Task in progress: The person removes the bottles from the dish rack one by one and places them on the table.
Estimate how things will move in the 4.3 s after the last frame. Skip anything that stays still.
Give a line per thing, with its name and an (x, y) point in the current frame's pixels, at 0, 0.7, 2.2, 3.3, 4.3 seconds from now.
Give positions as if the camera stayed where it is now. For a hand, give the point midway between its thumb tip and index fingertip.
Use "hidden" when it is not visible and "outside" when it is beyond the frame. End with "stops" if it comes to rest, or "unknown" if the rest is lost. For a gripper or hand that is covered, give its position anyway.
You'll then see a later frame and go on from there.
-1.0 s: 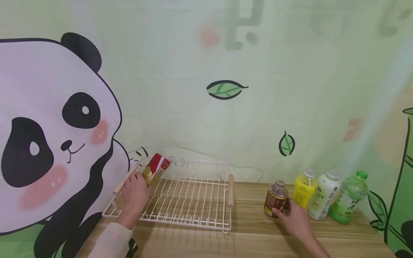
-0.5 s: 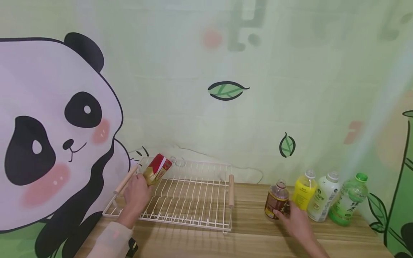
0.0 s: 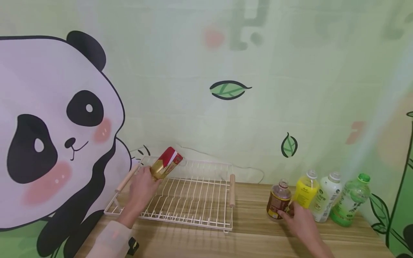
red and gold labeled bottle: (165, 164) (203, 166) (231, 196) (249, 195) (249, 200)
left hand: (158, 171) (190, 170) (221, 193) (202, 211) (205, 216)
right hand: (275, 204) (269, 190) (229, 192) (244, 189) (246, 192)

